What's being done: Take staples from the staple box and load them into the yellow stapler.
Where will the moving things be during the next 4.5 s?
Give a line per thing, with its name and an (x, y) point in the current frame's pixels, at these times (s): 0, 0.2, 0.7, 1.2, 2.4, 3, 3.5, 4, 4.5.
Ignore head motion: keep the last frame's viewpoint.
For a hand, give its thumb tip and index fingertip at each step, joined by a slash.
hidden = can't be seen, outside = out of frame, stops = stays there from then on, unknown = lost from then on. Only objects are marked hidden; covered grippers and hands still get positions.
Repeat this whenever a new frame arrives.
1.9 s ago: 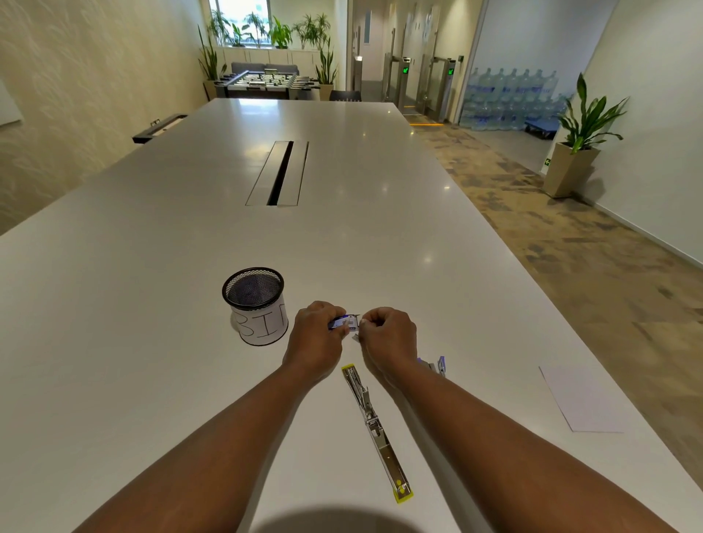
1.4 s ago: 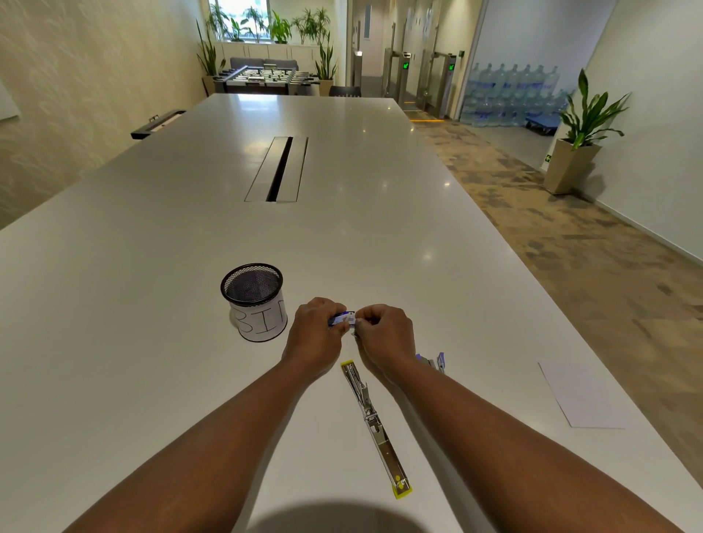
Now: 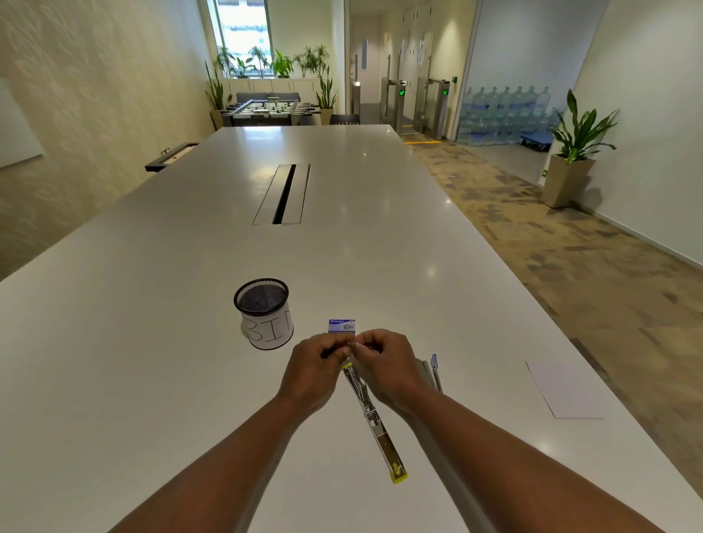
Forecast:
small strip of metal staples: (350, 343) (349, 345) (344, 367) (344, 371) hidden hidden hidden hidden hidden
left hand: (347, 351)/(355, 338) (345, 348)/(350, 346) (341, 364)/(346, 370) (343, 373)/(341, 380) (352, 381)/(357, 388) (350, 380)/(356, 390) (352, 374)/(359, 381) (351, 383)/(358, 387) (354, 392)/(350, 375)
right hand: (357, 346)/(351, 349) (355, 347)/(349, 348) (361, 384)/(363, 392) (358, 395)/(364, 397) (361, 396)/(368, 392) stops

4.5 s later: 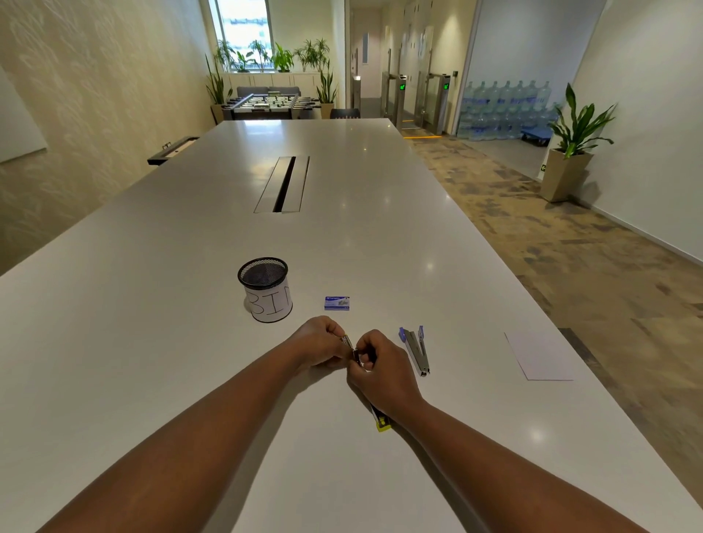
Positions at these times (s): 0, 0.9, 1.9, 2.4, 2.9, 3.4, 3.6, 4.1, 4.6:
yellow and metal stapler: (361, 373) (361, 371) (362, 369) (359, 361) (340, 346) (341, 339) (341, 337) (343, 349) (340, 363)
left hand: (347, 357)/(344, 342) (340, 342)/(340, 343) (346, 350)/(344, 345) (355, 333)/(342, 331) (326, 329)/(325, 322) (331, 329)/(330, 321) (331, 331)/(334, 327) (320, 309)/(339, 333) (330, 320)/(332, 342)
right hand: (354, 361)/(360, 356) (353, 359)/(356, 356) (348, 366)/(355, 348) (358, 360)/(367, 349) (353, 357)/(355, 340) (360, 359)/(359, 337) (341, 355)/(339, 353) (337, 358)/(342, 333) (326, 369)/(345, 372)

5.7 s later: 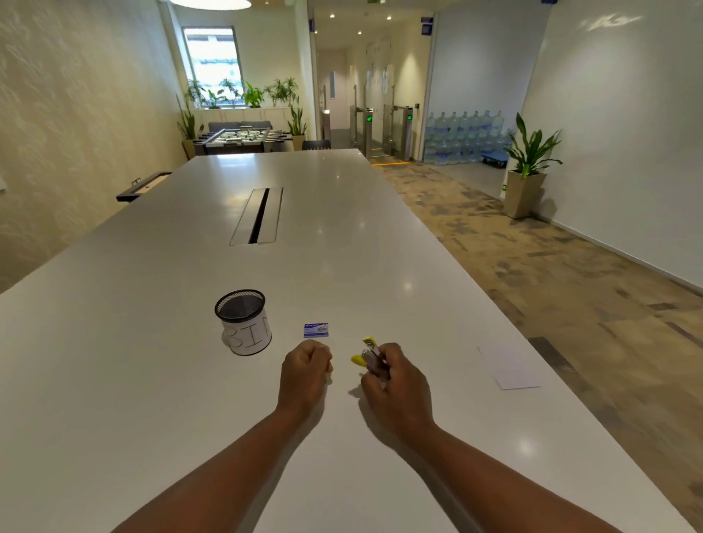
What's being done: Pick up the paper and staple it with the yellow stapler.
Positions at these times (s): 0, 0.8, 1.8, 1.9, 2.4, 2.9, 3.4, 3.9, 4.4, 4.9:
yellow and metal stapler: (372, 360) (527, 363) (415, 361) (408, 357) (366, 344) (347, 352) (350, 347) (369, 338) stops
white piece of paper: (509, 367) (504, 352) (401, 354) (387, 343) (327, 369) (321, 379) (335, 378) (340, 383) (335, 377) (334, 376)
left hand: (326, 354)/(329, 365) (504, 373)/(477, 350) (379, 320)/(389, 314) (370, 315)/(370, 330) (327, 345)/(332, 349) (314, 350)/(319, 358) (313, 346)/(326, 352) (331, 356)/(331, 362) (329, 350)/(324, 353) (328, 349)/(323, 351)
right hand: (371, 377)/(377, 370) (518, 368)/(528, 373) (416, 359)/(414, 358) (408, 357)/(404, 359) (351, 350)/(352, 352) (351, 363)/(337, 354) (342, 362)/(338, 368) (348, 357)/(340, 359) (347, 348)/(343, 337) (345, 350)/(343, 343)

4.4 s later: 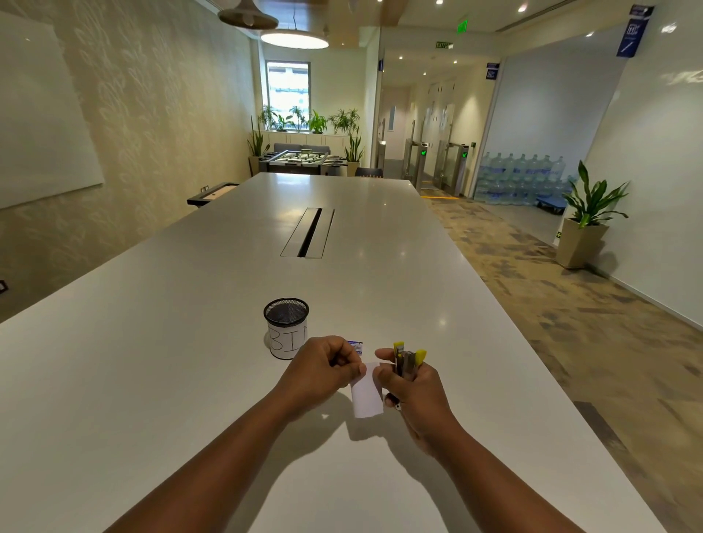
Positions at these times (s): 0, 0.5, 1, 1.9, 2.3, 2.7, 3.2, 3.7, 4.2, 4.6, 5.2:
yellow and metal stapler: (405, 364) (404, 363) (403, 364) (399, 363) (406, 362) (414, 359) (419, 359) (400, 363) (390, 370) (392, 366) (402, 364)
white piece of paper: (367, 391) (366, 390) (365, 394) (359, 388) (364, 385) (367, 379) (367, 371) (361, 378) (361, 392) (359, 387) (365, 379)
left hand: (362, 368)/(357, 369) (362, 366)/(356, 367) (363, 370)/(357, 371) (349, 356)/(342, 379) (354, 365)/(341, 389) (353, 369)/(329, 398) (358, 370)/(349, 379) (350, 363)/(355, 368) (358, 371)/(359, 377) (352, 373)/(353, 380) (356, 364)/(359, 370)
right hand: (379, 368)/(377, 357) (377, 370)/(376, 363) (375, 369)/(373, 373) (373, 365)/(370, 370) (379, 365)/(380, 368) (385, 360)/(386, 363) (386, 360)/(385, 365) (376, 362)/(376, 369) (368, 371)/(369, 386) (371, 372)/(371, 384) (381, 365)/(381, 380)

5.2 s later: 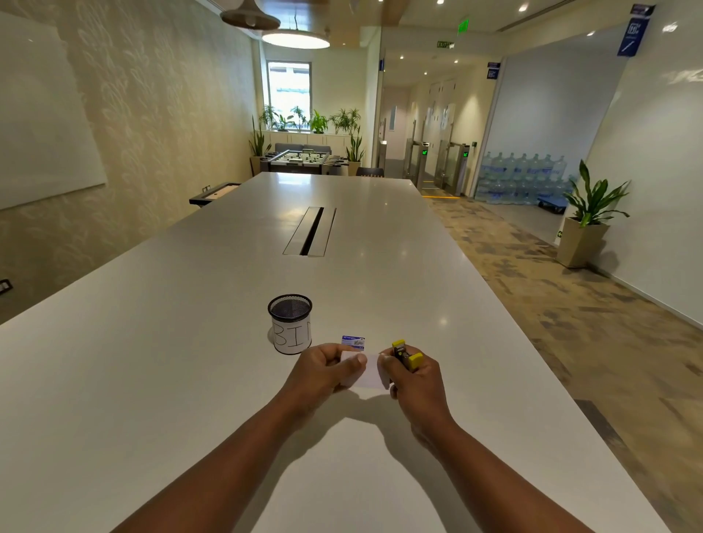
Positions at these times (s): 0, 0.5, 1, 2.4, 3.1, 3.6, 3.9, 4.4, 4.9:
yellow and metal stapler: (404, 357) (412, 359) (377, 389) (378, 391) (376, 390) (369, 386) (365, 385) (367, 393) (367, 393)
white piece of paper: (368, 371) (361, 368) (358, 346) (375, 355) (370, 355) (344, 343) (344, 348) (352, 341) (376, 313)
left hand: (360, 357)/(362, 363) (343, 351)/(353, 354) (351, 357)/(352, 341) (357, 366)/(367, 351) (353, 364)/(360, 348) (332, 356)/(337, 339) (332, 361)/(337, 344) (329, 343)/(343, 332) (356, 315)/(347, 294)
right hand: (384, 358)/(384, 372) (390, 360)/(386, 369) (367, 366)/(363, 369) (366, 361)/(363, 357) (363, 362)/(363, 362) (364, 368)/(381, 374) (361, 368)/(377, 373) (362, 362)/(374, 326) (371, 332)/(370, 324)

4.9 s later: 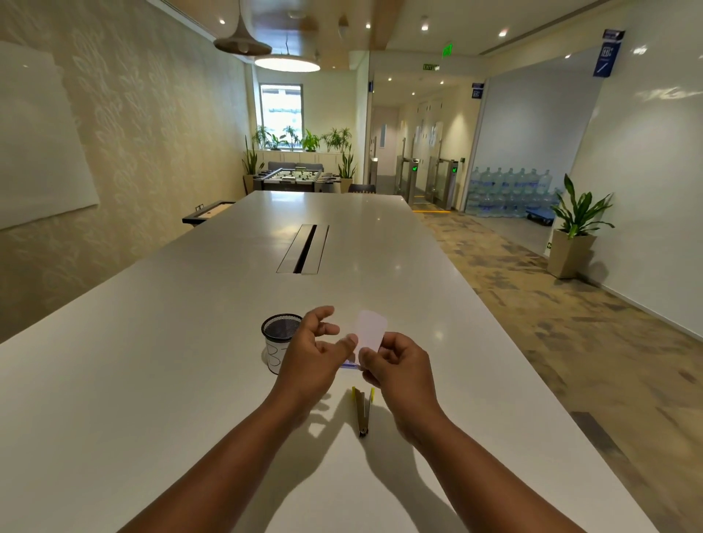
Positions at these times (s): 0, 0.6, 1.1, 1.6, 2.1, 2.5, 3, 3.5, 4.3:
white piece of paper: (369, 332) (359, 341) (357, 344) (358, 343) (358, 348) (361, 355) (357, 361) stops
left hand: (348, 334)/(340, 314) (346, 337)/(348, 325) (346, 342)/(354, 342) (350, 344)/(353, 345) (350, 347)/(353, 347) (354, 356)/(352, 348) (355, 352)/(351, 352) (355, 357)/(351, 354) (343, 358)/(336, 341)
right hand: (365, 351)/(363, 343) (372, 346)/(378, 334) (379, 340)/(371, 335) (378, 337)/(369, 335) (379, 340)/(371, 340) (376, 349)/(369, 348) (373, 359)/(368, 351) (371, 361)/(367, 352) (369, 360)/(378, 346)

